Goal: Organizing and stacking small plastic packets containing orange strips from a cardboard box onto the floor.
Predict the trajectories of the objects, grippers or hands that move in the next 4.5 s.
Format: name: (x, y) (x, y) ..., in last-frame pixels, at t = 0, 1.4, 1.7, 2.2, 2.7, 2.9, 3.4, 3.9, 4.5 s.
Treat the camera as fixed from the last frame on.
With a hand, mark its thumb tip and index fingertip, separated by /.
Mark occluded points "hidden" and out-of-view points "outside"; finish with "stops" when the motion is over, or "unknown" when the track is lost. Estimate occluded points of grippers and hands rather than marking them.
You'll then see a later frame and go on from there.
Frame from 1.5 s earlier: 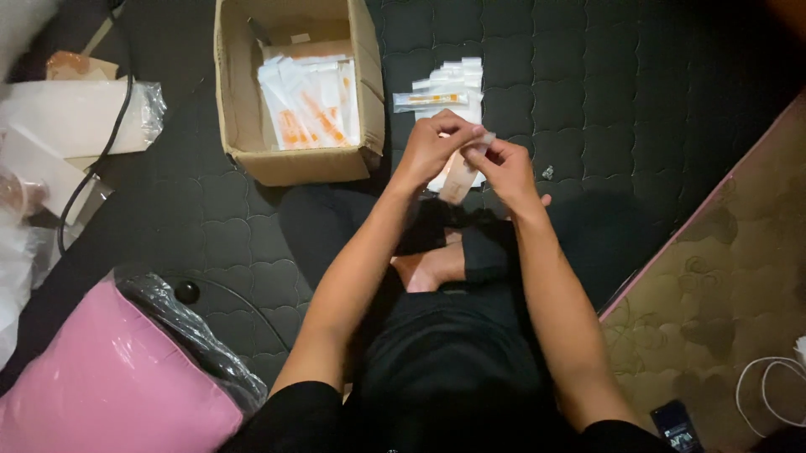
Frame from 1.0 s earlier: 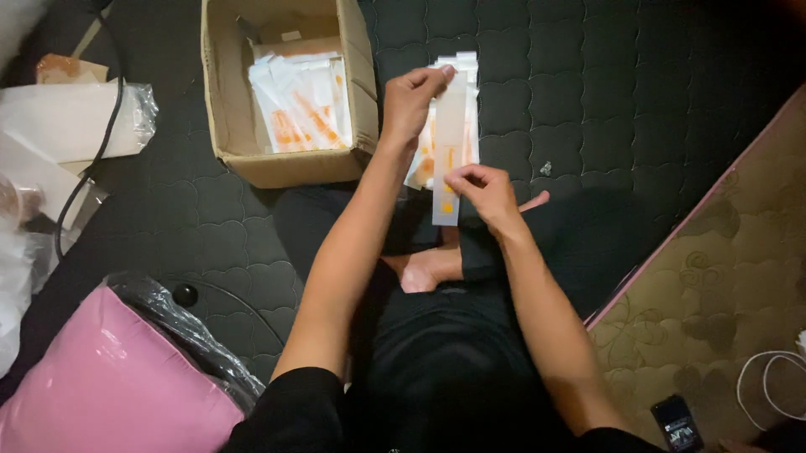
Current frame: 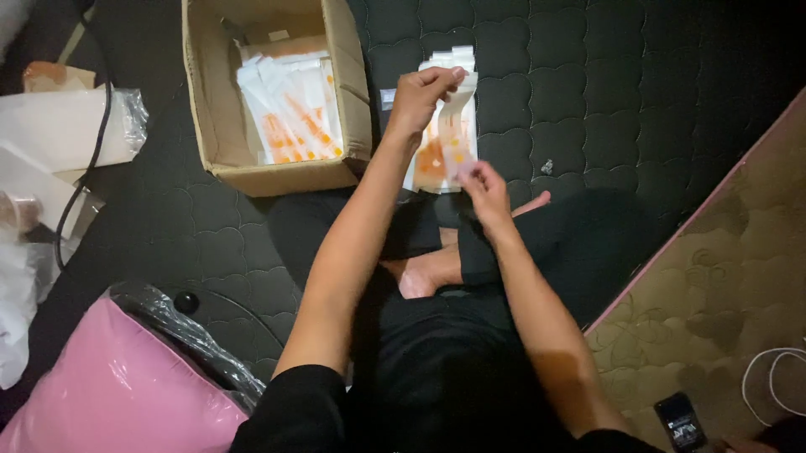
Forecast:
translucent packet with orange print: (456, 132) (477, 141) (451, 125) (453, 127) (454, 126) (455, 124) hidden hidden hidden
narrow clear packet with orange strip: (426, 97) (429, 90) (416, 76) (433, 85) (435, 100) (436, 96) (446, 88) stops
left hand: (457, 72)/(464, 77) (418, 95)/(414, 91) (416, 93)/(408, 75) (428, 98)/(425, 81) (433, 92)/(430, 94) (434, 90)/(432, 86) (295, 25)/(279, 8) (227, 53)/(245, 44) (266, 66)/(255, 49)
right hand: (461, 179)/(460, 171) (482, 138)/(489, 126) (455, 123)/(460, 108) (456, 126)/(464, 125) (458, 125)/(463, 129) (458, 125)/(464, 129) (364, 84)/(370, 76) (317, 92)/(323, 82) (299, 68)/(297, 73)

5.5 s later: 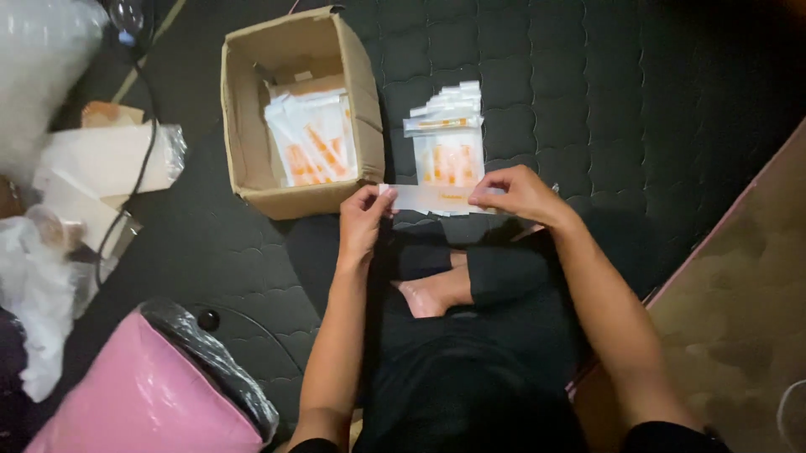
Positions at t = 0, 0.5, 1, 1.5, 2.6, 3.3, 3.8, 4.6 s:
translucent packet with orange print: (441, 199) (453, 193) (454, 195) (476, 202) (470, 197) (472, 208) (515, 221) (490, 214)
left hand: (393, 193)/(392, 198) (393, 192)/(393, 194) (396, 194)/(396, 197) (434, 254)/(437, 248) (458, 132)/(456, 132) (460, 137)/(457, 137) (439, 199)/(438, 181) (444, 218)/(447, 219)
right hand: (475, 203)/(475, 199) (515, 192)/(515, 188) (516, 192)/(517, 188) (507, 154)/(505, 156) (466, 206)/(470, 205) (475, 250)/(477, 249) (558, 237)/(564, 234) (449, 216)/(459, 212)

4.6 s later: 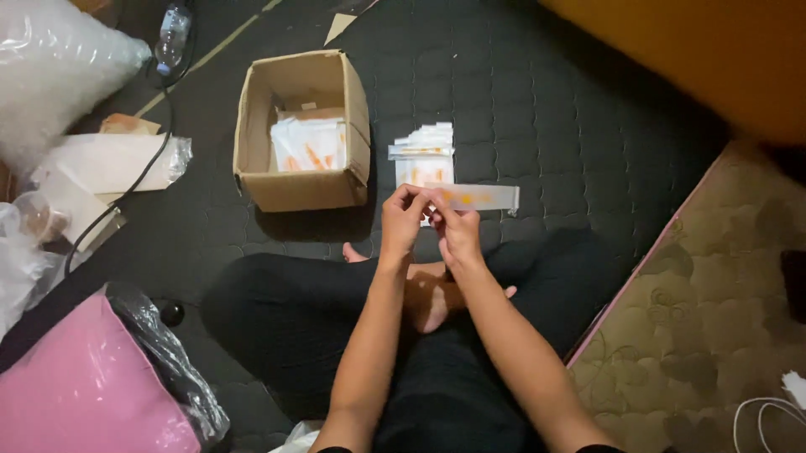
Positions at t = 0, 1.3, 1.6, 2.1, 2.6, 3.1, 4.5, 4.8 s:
translucent packet with orange print: (467, 198) (452, 171) (438, 177) (437, 179) (441, 182) (442, 188) (417, 189) (416, 190)
left hand: (429, 195)/(432, 197) (391, 167)/(391, 172) (380, 177)/(381, 180) (379, 182)/(382, 185) (383, 187)/(384, 189) (419, 226)/(419, 217) (408, 145)/(409, 148) (410, 146)/(410, 148)
right hand: (433, 196)/(442, 197) (471, 168)/(474, 173) (481, 176)/(483, 179) (480, 175)/(483, 180) (484, 173)/(486, 175) (450, 154)/(452, 159) (421, 243)/(422, 239) (420, 247)/(420, 241)

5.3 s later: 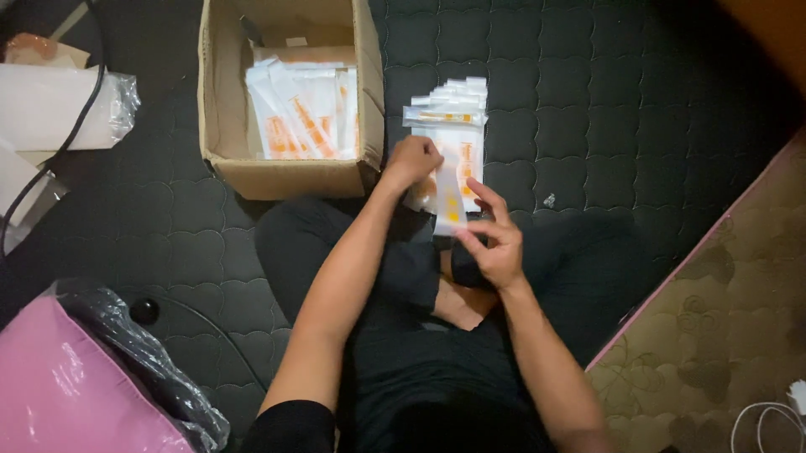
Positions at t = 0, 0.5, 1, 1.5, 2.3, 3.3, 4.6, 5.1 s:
translucent packet with orange print: (448, 191) (461, 173) (446, 179) (449, 187) (449, 185) (479, 179) (471, 165) (493, 188)
left hand: (435, 159)/(434, 162) (453, 132)/(455, 133) (452, 127)/(449, 125) (455, 127)/(451, 125) (447, 123)/(446, 122) (427, 178)/(426, 182) (407, 167)/(409, 169) (458, 234)/(454, 227)
right hand: (456, 229)/(455, 228) (497, 150)/(469, 148) (460, 190)/(448, 186) (449, 234)/(439, 234) (457, 234)/(447, 234) (446, 176)/(452, 184) (509, 167)/(511, 174) (516, 158)/(516, 162)

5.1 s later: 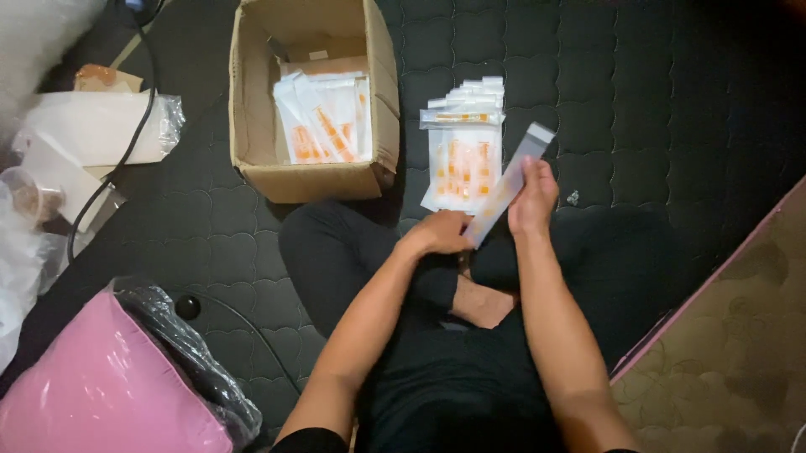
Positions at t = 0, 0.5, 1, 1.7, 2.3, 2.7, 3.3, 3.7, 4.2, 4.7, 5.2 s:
translucent packet with orange print: (506, 189) (475, 184) (451, 162) (449, 163) (450, 163) (462, 148) (488, 162) (492, 150) (487, 153) (488, 152) (509, 186)
left hand: (471, 235)/(468, 229) (472, 156)/(469, 159) (442, 113)/(444, 118) (442, 112)/(442, 118) (441, 114)/(442, 119) (431, 116)/(432, 125) (458, 173)/(456, 174) (434, 158)/(434, 160) (430, 159)/(428, 164) (430, 160)/(428, 166) (468, 233)/(469, 220)
right hand: (528, 158)/(528, 162) (475, 172)/(476, 171) (456, 217)/(458, 213) (450, 224)/(453, 220) (452, 223)/(455, 221) (498, 194)/(501, 197) (480, 163)/(484, 166) (538, 147)/(541, 152) (550, 151)/(549, 156) (551, 150)/(548, 154) (538, 140)/(536, 147)

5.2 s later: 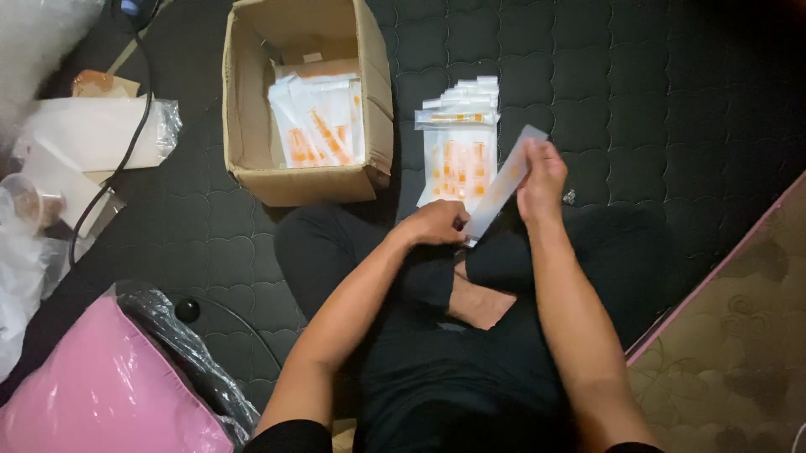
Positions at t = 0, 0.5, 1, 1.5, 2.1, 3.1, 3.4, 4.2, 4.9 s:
translucent packet with orange print: (504, 186) (471, 183) (466, 186) (465, 189) (456, 186) (488, 160) (471, 173) (464, 154) (468, 144)
left hand: (464, 234)/(465, 221) (468, 164)/(465, 166) (461, 125)/(458, 126) (459, 124)/(454, 130) (450, 122)/(447, 130) (475, 178)/(484, 162) (466, 144)/(467, 142) (468, 92)/(463, 103) (471, 94)/(465, 100)
right hand: (531, 139)/(530, 147) (465, 176)/(468, 180) (467, 215)/(468, 214) (462, 239)/(461, 236) (461, 241)/(458, 230) (531, 150)/(491, 149) (484, 146)/(464, 148) (464, 213)/(461, 207) (465, 200)/(464, 197)

